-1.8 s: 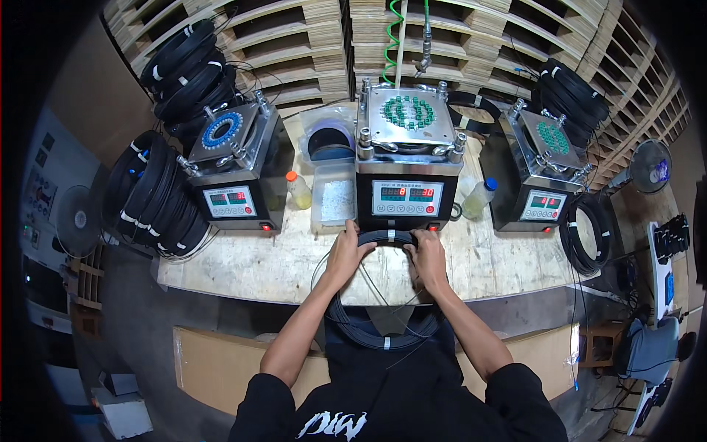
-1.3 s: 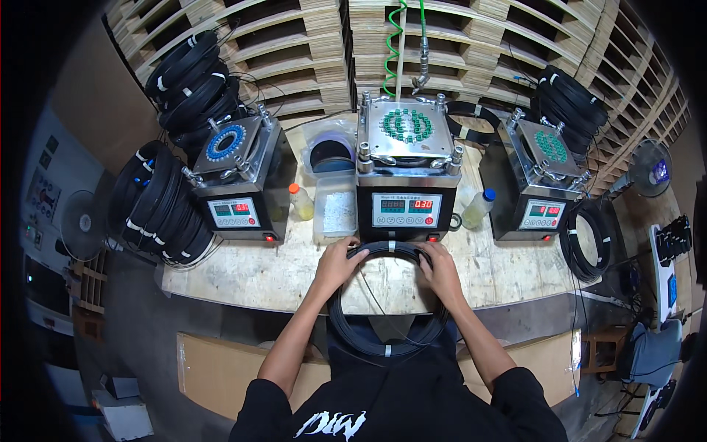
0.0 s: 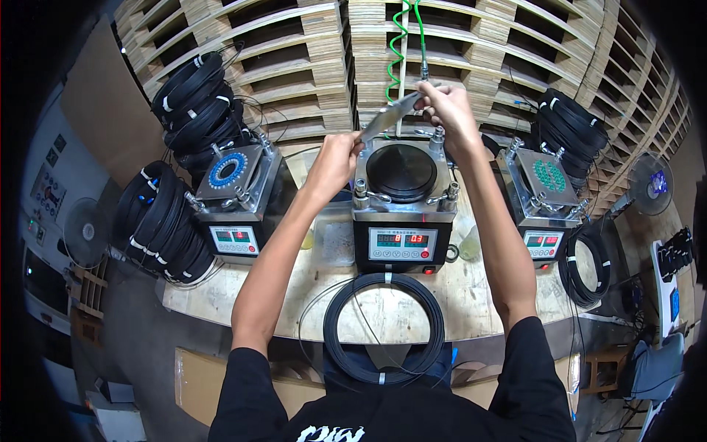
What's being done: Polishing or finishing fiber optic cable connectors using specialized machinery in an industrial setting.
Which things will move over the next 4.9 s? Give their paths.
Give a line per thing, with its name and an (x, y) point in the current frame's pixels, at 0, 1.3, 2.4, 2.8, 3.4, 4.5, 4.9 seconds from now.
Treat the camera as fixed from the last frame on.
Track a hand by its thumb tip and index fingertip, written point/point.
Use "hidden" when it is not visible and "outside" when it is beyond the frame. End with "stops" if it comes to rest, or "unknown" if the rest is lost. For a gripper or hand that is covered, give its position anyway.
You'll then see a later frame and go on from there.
square metal fixture plate with green connectors: (391, 115) (366, 118) (365, 118) (367, 118) (369, 118) (362, 118) (371, 117)
metal air gun on green hose: (420, 105) (420, 105) (459, 111) (455, 196) (457, 185) (414, 160) (432, 110)
left hand: (360, 151)/(367, 136) (357, 155)/(354, 156) (361, 154)/(346, 168) (354, 151)/(352, 145) (353, 153)/(348, 154) (351, 155)/(350, 153) (356, 153)/(355, 150)
right hand: (421, 87)/(420, 104) (402, 122)/(383, 94) (452, 91)/(451, 88) (442, 181)/(445, 163) (441, 174)/(443, 162) (402, 149)/(398, 143) (419, 97)/(417, 96)

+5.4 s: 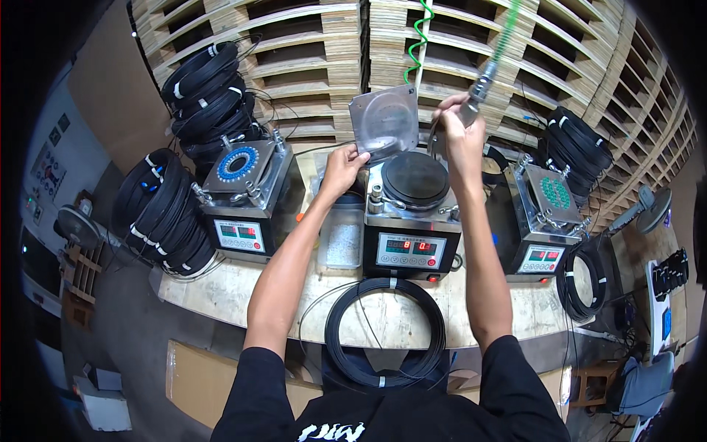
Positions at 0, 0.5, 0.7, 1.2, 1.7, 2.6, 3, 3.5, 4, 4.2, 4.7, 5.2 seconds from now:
metal air gun on green hose: (455, 124) (514, 172) (525, 193) (535, 221) (533, 219) (459, 171) (447, 169) (487, 170) (499, 182) (505, 165) (537, 204) (537, 186)
round black polishing pad: (416, 177) (416, 177) (416, 177) (422, 180) (418, 174) (395, 141) (395, 143) (394, 142) (400, 141) (402, 141) (416, 175) (419, 176)
left hand: (365, 156)/(363, 157) (365, 156)/(365, 154) (370, 151)/(356, 139) (420, 197)/(422, 182) (414, 173)/(434, 162) (385, 155)/(383, 139) (386, 156)/(385, 140) (383, 153)/(382, 138) (386, 149)/(385, 135) (390, 149)/(392, 135) (408, 186)/(420, 173) (411, 199)/(418, 179)
right hand: (441, 116)/(440, 112) (499, 159)/(494, 150) (507, 179)/(501, 168) (506, 204)/(500, 195) (497, 198)/(492, 188) (443, 156)/(440, 148) (437, 159)/(437, 154) (468, 149)/(467, 142) (473, 160)/(473, 150) (478, 143)/(478, 135) (511, 179)/(506, 162) (514, 162)/(509, 149)

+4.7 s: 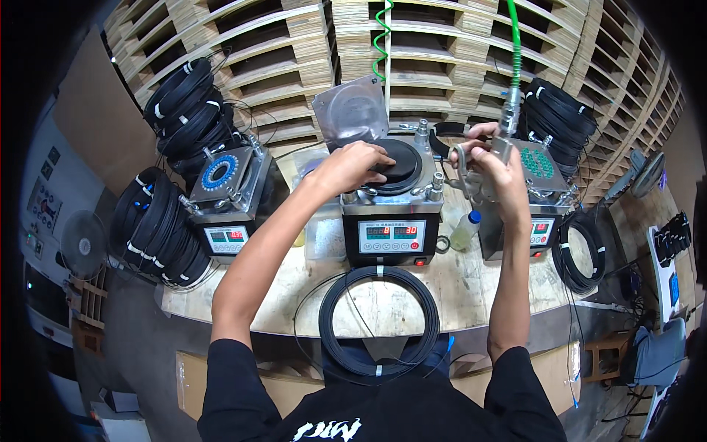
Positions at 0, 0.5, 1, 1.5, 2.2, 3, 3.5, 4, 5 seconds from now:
metal air gun on green hose: (486, 164) (489, 147) (442, 87) (428, 102) (407, 90) stops
plastic bottle with blue cap: (465, 231) (465, 231) (465, 231) (465, 231) (465, 231) (429, 145) (382, 132) (377, 135) (454, 171)
left hand: (381, 173)/(392, 158) (385, 185)/(391, 165) (332, 139)/(327, 135) (339, 157)/(338, 153) (354, 159)/(345, 149) (342, 148)/(341, 147) (343, 148)/(341, 150) (344, 149)/(342, 148) (335, 150)/(331, 149)
right hand: (477, 150)/(471, 134) (479, 133)/(473, 121) (432, 69)/(441, 74) (420, 97)/(431, 92) (472, 243)/(486, 226) (447, 160)/(428, 125) (384, 123)/(385, 121) (379, 125)/(381, 123) (452, 181)/(459, 156)

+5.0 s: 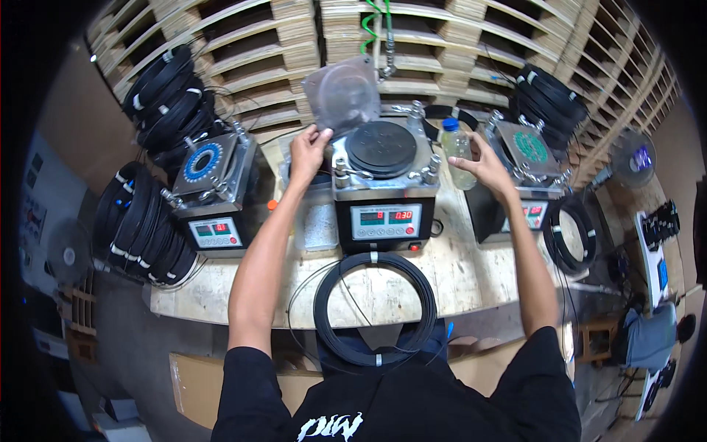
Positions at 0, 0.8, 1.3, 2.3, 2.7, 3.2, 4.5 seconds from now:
square metal fixture plate with green connectors: (341, 96) (345, 94) (357, 95) (391, 125) (391, 134) stops
plastic bottle with blue cap: (457, 154) (465, 216) stops
left hand: (331, 131)/(326, 131) (337, 130)/(336, 129) (343, 132)/(341, 133) (354, 130)/(347, 117) (356, 136)/(349, 126) (355, 141)/(350, 132) (351, 273)/(348, 254)
right hand: (453, 163)/(459, 138) (477, 176)/(486, 160) (337, 54)/(343, 64) (428, 126)/(429, 110) (427, 138)/(427, 125) (426, 141)/(426, 129) (411, 277)/(416, 259)

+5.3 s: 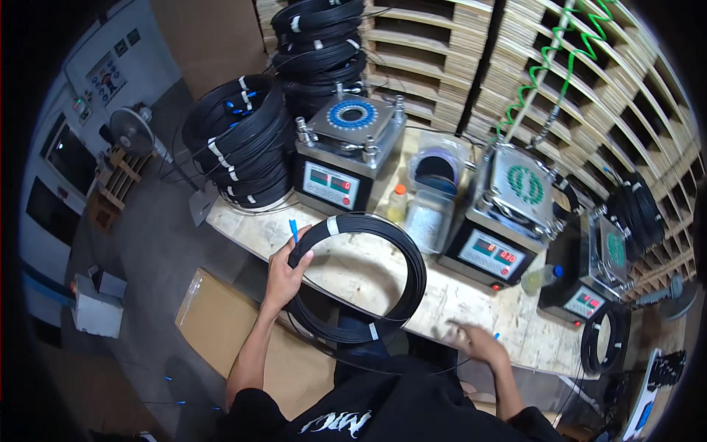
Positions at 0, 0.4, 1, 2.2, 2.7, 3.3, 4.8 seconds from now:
black fiber cable coil with blue connectors: (355, 277) (308, 196) (305, 146) (314, 147) (327, 155) (343, 165) (343, 165)
left hand: (312, 252)/(309, 229) (278, 173)/(281, 150) (319, 114)/(328, 97) (298, 75)/(313, 67) (347, 67)/(352, 70) (350, 100)/(359, 99) (355, 100)/(360, 99)
right hand: (445, 340)/(448, 323) (436, 307)/(423, 304) (368, 122)/(394, 104) (419, 115)/(426, 101) (387, 87)/(391, 84) (384, 106)/(386, 105) (379, 112)/(381, 107)

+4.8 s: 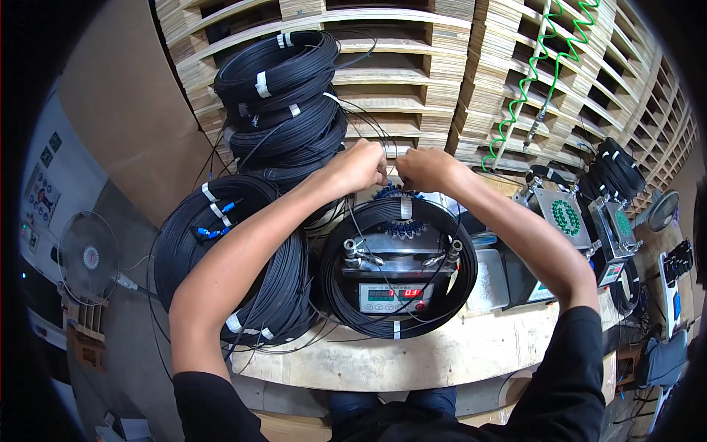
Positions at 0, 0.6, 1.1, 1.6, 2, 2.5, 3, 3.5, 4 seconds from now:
left hand: (380, 180)/(382, 176) (389, 179)/(388, 173) (392, 173)/(393, 173) (388, 186)/(383, 181) (392, 178)/(387, 179) (388, 154)/(386, 161) (376, 146)/(375, 168) (373, 149)/(376, 150) (354, 150)/(353, 151)
right hand: (409, 186)/(406, 177) (420, 183)/(408, 180) (418, 183)/(406, 178) (410, 183)/(407, 178) (412, 179)/(408, 175) (410, 159)/(411, 165) (440, 155)/(434, 165) (446, 159)/(441, 165) (446, 157)/(442, 167)

